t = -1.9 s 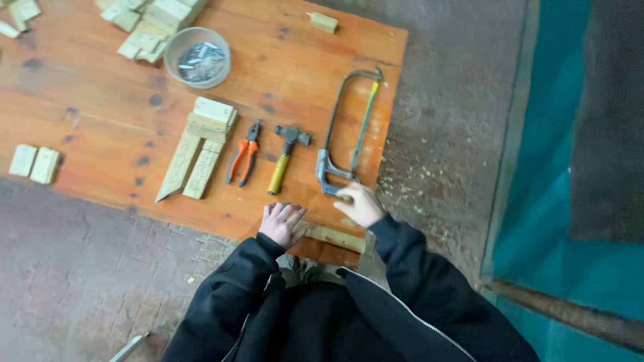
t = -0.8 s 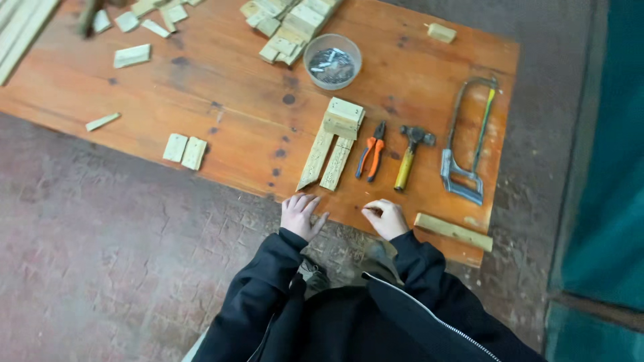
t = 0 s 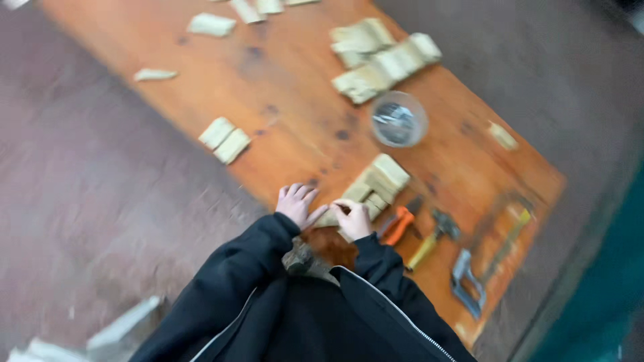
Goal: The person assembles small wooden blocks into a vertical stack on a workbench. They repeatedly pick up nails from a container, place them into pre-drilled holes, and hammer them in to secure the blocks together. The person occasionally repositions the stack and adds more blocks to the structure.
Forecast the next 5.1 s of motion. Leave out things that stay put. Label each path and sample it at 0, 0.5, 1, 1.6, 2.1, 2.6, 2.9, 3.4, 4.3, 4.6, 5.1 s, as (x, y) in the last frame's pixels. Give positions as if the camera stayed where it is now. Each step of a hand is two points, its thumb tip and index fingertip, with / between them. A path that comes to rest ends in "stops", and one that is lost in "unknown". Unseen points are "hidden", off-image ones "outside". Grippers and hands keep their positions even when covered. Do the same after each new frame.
small wooden block with drilled holes: (232, 146) (232, 146) (236, 145) (315, 139) (365, 197) (374, 198) stops
left hand: (326, 208)/(318, 193) (233, 181)/(221, 169) (229, 160)/(219, 159) (295, 137)/(295, 125) (353, 188)/(361, 172) (363, 194)/(372, 179) (361, 196)/(372, 182) (363, 197)/(373, 180) (386, 155)/(395, 141) (386, 144)/(400, 123) (386, 141)/(398, 125)
right hand: (331, 206)/(331, 204) (261, 163)/(260, 161) (244, 140)/(245, 126) (331, 150)/(334, 144) (373, 214)/(380, 207) (387, 211)/(388, 208) (388, 212)/(388, 208) (386, 214)/(389, 209) (389, 169)/(391, 166) (400, 146)/(400, 144) (407, 128)/(407, 129)

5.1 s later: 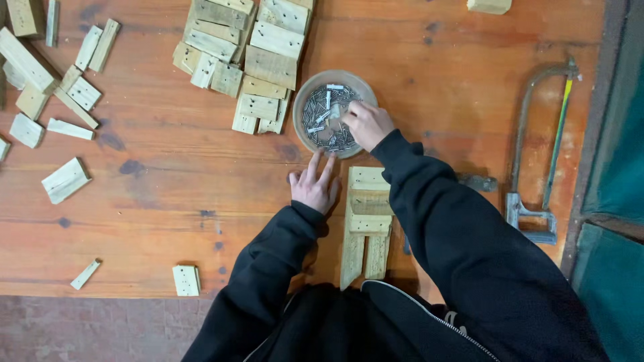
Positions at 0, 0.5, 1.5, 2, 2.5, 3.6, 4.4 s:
small metal nail: hidden hidden (397, 213) (398, 239) (389, 242) hidden hidden
left hand: (336, 178)/(335, 154) (337, 177)/(336, 156) (370, 242)/(374, 227) (393, 275)/(390, 251) (397, 275)/(388, 250) (392, 271)/(390, 251) (421, 283)/(436, 269)
right hand: (348, 122)/(348, 123) (341, 129)/(343, 130) (395, 219)/(394, 208) (399, 241)/(399, 238) (391, 240)/(389, 240) (386, 236)/(386, 234) (435, 276)/(441, 280)

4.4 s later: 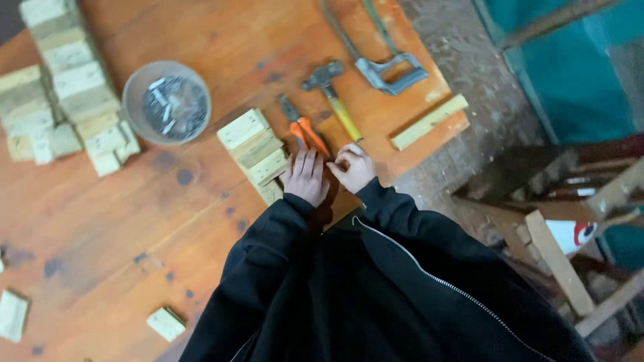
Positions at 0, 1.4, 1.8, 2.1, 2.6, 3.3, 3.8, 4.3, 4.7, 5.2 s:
yellow-handled hammer: (335, 100) (329, 107) (324, 135) (310, 161) (301, 170) (301, 167) (314, 164) (336, 133) (338, 108) (326, 103)
left hand: (324, 176)/(321, 156) (353, 145)/(332, 121) (288, 173)/(281, 168) (294, 190)/(269, 173) (295, 190)/(268, 173) (296, 189)/(269, 172) (300, 187)/(273, 164) (309, 174)/(281, 157) (335, 149)/(332, 135) (340, 155)/(327, 141)
right hand: (331, 163)/(337, 162) (328, 122)/(339, 126) (319, 154)/(322, 148) (306, 179)/(316, 179) (300, 189)/(306, 187) (297, 185)/(303, 187) (308, 182)/(314, 184) (333, 148)/(339, 133) (339, 120)/(345, 99) (329, 116)/(333, 96)

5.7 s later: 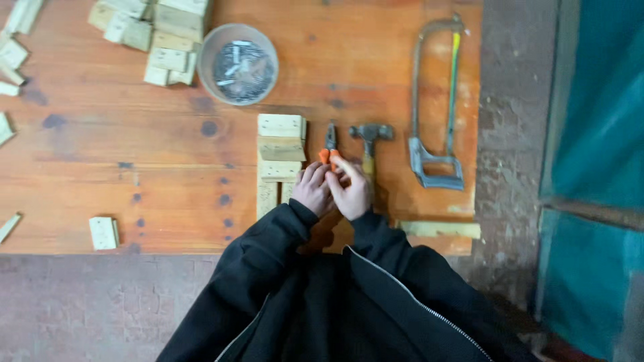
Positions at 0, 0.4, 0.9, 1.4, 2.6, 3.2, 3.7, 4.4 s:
small metal nail: hidden hidden hidden hidden (265, 131) hidden hidden (263, 174)
left hand: (339, 189)/(334, 177) (270, 167)/(261, 152) (228, 122)/(216, 98) (229, 113)/(212, 85) (244, 141)/(236, 121) (267, 180)/(250, 163) (272, 183)/(258, 163) (269, 181)/(256, 161)
right hand: (327, 173)/(333, 158) (286, 171)/(284, 164) (244, 134)/(239, 126) (219, 79)/(213, 78) (262, 126)/(262, 121) (262, 166)/(263, 165) (266, 170)/(262, 170) (262, 171)/(259, 173)

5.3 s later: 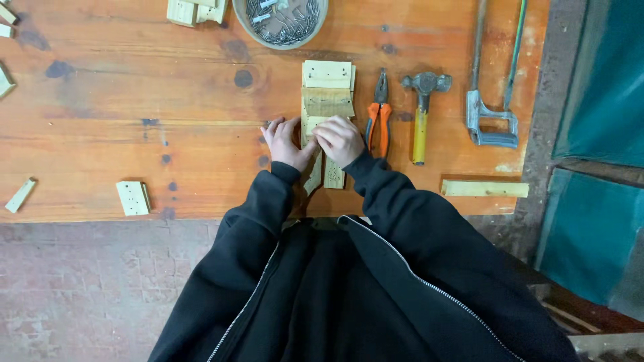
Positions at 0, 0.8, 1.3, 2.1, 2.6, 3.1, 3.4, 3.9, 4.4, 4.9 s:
yellow-handled hammer: (422, 113) (422, 113) (422, 113) (422, 113) (417, 109) (423, 122) (396, 143) (347, 152) (338, 158) (339, 155)
left hand: (316, 140)/(301, 119) (316, 143)/(301, 122) (313, 147)/(301, 116) (395, 170)/(404, 151) (420, 141)/(423, 120) (415, 146)/(419, 133) (359, 160)/(352, 163) (317, 133)/(314, 132) (311, 138)/(310, 138) (312, 137)/(311, 137)
right hand: (315, 131)/(313, 133) (315, 136)/(315, 141) (323, 140)/(321, 134) (398, 133)/(400, 132) (418, 124)/(430, 113) (420, 131)/(428, 127) (388, 156)/(395, 150) (335, 163)/(342, 160) (328, 169)/(336, 164) (331, 167)/(336, 159)

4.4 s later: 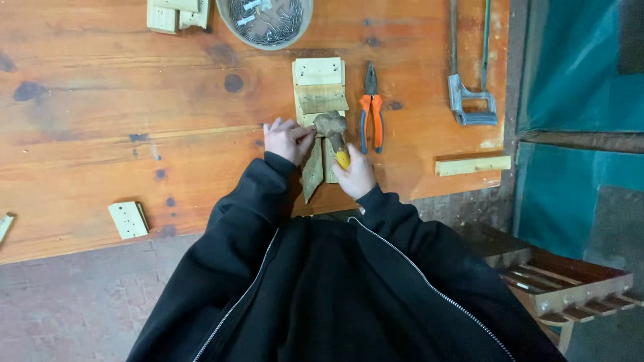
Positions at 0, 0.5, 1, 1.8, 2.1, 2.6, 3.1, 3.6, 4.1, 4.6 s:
yellow-handled hammer: (339, 149) (340, 147) (342, 147) (339, 146) (337, 148) (353, 149) (352, 146) (337, 145) (378, 136) (416, 104)
left hand: (312, 132)/(311, 132) (314, 130)/(313, 131) (313, 130)/(313, 131) (312, 131)/(311, 132) (313, 133)/(311, 134) (319, 146)/(301, 116) (320, 137)/(302, 117) (319, 135)/(302, 116) (317, 127)/(302, 117) (398, 152)/(404, 127)
right hand: (333, 161)/(340, 155) (335, 158)/(339, 150) (337, 159)/(342, 152) (339, 158)/(342, 152) (337, 161)/(340, 154) (336, 167)/(357, 156) (339, 156)/(346, 152) (333, 155)/(338, 146) (369, 147)/(379, 136) (404, 115)/(423, 101)

